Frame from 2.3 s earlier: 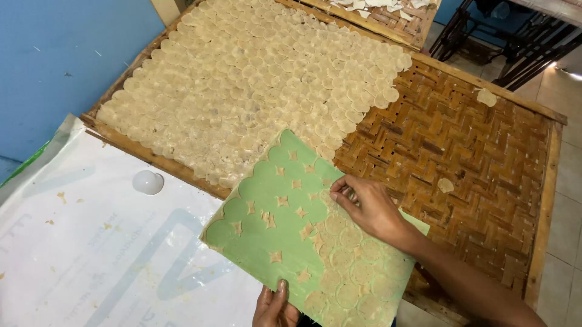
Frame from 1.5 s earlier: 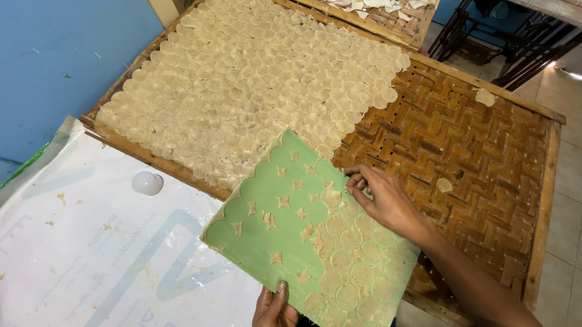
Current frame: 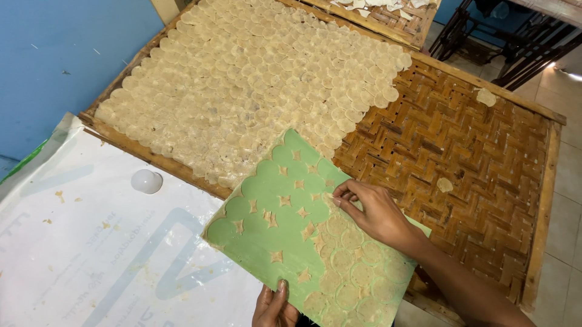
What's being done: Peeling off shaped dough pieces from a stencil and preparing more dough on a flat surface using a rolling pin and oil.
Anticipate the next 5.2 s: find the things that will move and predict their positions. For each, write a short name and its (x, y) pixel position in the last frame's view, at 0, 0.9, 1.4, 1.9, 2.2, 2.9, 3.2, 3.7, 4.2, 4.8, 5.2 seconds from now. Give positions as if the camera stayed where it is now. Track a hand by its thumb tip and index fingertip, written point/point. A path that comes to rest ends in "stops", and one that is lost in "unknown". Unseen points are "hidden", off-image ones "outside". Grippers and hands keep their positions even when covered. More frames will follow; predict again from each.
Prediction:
round dough piece: (337, 198) (395, 84) (392, 85) (394, 83) (394, 83) (394, 83) (394, 83) (394, 83) (394, 83) hidden hidden
round dough piece: hidden hidden hidden (350, 203) (350, 203) (350, 203) (350, 203) (351, 204) (373, 158) (404, 75) (401, 77)
right hand: (337, 202)/(337, 198) (402, 85)/(402, 83) (402, 87)/(403, 84) (382, 147)/(372, 138) (348, 202)/(338, 191) (354, 198)/(356, 196) (356, 202)/(352, 183) (355, 208)/(355, 205) (386, 157)/(379, 151) (412, 80)/(409, 73) (411, 78)/(417, 61)

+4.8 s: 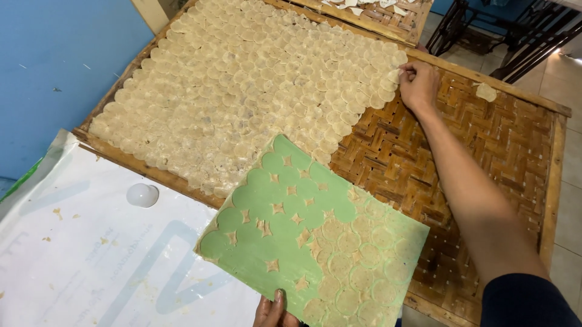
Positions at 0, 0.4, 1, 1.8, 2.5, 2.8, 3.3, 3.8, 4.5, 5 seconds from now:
green plastic stencil sheet: (307, 242) (307, 241) (289, 240) (292, 240) (293, 240) (296, 244) (296, 242) (288, 239) stops
round dough piece: (333, 230) (333, 230) (333, 230) (310, 227) (389, 102) (399, 72) stops
left hand: (282, 298)/(283, 273) (282, 297)/(284, 272) (271, 301)/(271, 274) (274, 302)/(274, 274) (274, 303)/(273, 275) (275, 304)/(273, 276) (275, 303)/(273, 273) (271, 299)/(268, 271) stops
right hand: (405, 78)/(401, 71) (403, 77)/(409, 60) (332, 213)/(321, 206) (321, 223)/(321, 219) (398, 101)/(399, 97) (408, 70)/(409, 70) (407, 73)/(416, 57) (349, 206)/(335, 200) (348, 213)/(342, 200) (349, 214)/(348, 209)

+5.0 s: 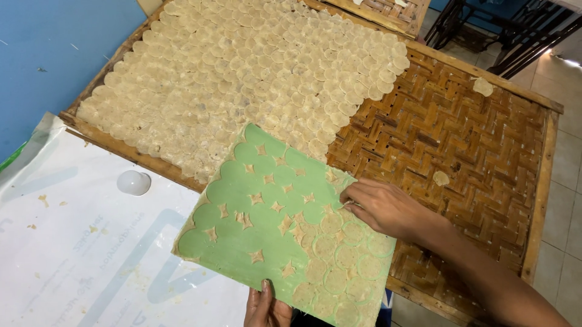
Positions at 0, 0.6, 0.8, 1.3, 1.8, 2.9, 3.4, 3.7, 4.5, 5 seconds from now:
green plastic stencil sheet: (288, 227) (289, 228) (290, 227) (292, 234) (298, 236) (287, 227) stops
round dough piece: (344, 203) (348, 193) (356, 171) (405, 70) (411, 56) stops
round dough piece: hidden hidden hidden hidden hidden (343, 183) (340, 181) (342, 178) (344, 165) (342, 165)
left hand: (269, 288)/(266, 260) (270, 289)/(265, 260) (269, 288)/(268, 263) (272, 292)/(266, 264) (272, 288)/(269, 262) (288, 289)/(271, 265) stops
right hand: (349, 206)/(347, 201) (352, 194)/(347, 189) (364, 172)/(357, 164) (411, 69)/(412, 66) (421, 56)/(422, 49) (341, 185)/(341, 177) (339, 182)/(344, 174) (343, 178)/(346, 173) (367, 148)/(366, 143) (349, 171)/(356, 171)

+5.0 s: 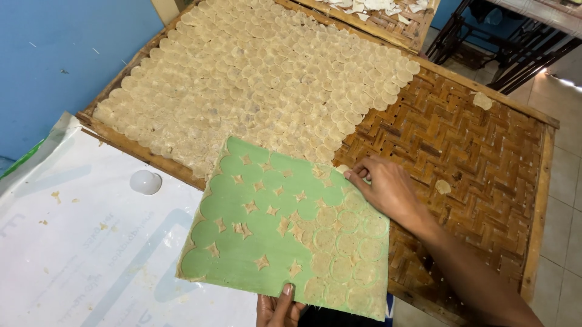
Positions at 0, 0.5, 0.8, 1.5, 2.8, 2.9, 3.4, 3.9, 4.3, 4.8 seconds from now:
round dough piece: (344, 170) (342, 175) (358, 153) (376, 112) stops
round dough piece: hidden hidden (329, 217) (329, 217) (329, 217) (329, 217) (329, 217) (329, 217) (330, 215) (339, 183)
right hand: (350, 176)/(358, 176) (349, 180)/(347, 167) (365, 155)/(365, 147) (381, 114)/(383, 108) (336, 203)/(331, 195) (328, 212)/(323, 204) (348, 196)/(339, 185) (333, 218)/(333, 214) (331, 216)/(330, 212) (351, 181)/(346, 173)

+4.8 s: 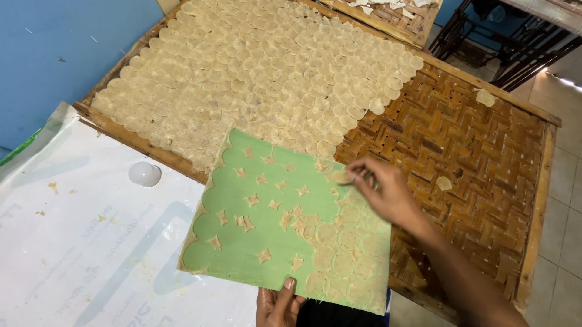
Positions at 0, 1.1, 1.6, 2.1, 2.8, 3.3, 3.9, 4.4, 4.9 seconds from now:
round dough piece: (341, 177) (360, 115) stops
small dough scrap: (299, 221) (299, 221) (299, 221) (292, 201) (292, 191) (300, 190) stops
round dough piece: hidden (306, 228) (306, 228) (306, 228) (306, 228) (306, 228) (304, 229) (304, 212) (306, 204)
right hand: (353, 176)/(348, 167) (322, 201)/(315, 198) (294, 228)/(293, 213) (291, 203)/(290, 196) (301, 193)/(293, 186) (307, 192)/(303, 186) (307, 225)/(308, 221) (312, 210)/(305, 200) (314, 204)/(312, 201)

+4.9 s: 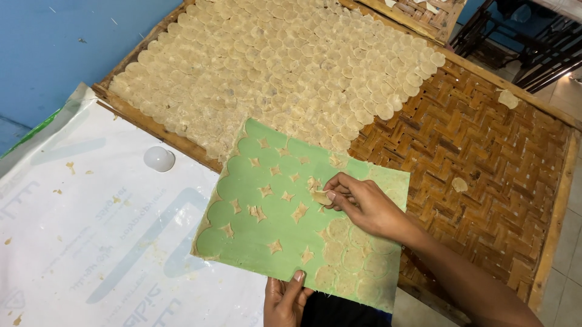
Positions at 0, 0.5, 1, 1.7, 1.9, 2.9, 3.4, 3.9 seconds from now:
round dough piece: (322, 197) (332, 191) (376, 128) (381, 122) stops
round dough piece: (338, 228) (338, 228) (338, 228) (338, 228) (338, 228) (349, 192) (387, 138) (393, 127)
right hand: (331, 198)/(329, 195) (342, 187)/(338, 184) (385, 126)/(384, 118) (344, 217)/(338, 210) (344, 226)/(339, 220) (360, 199)/(355, 192) (396, 139)/(395, 133) (400, 126)/(402, 120)

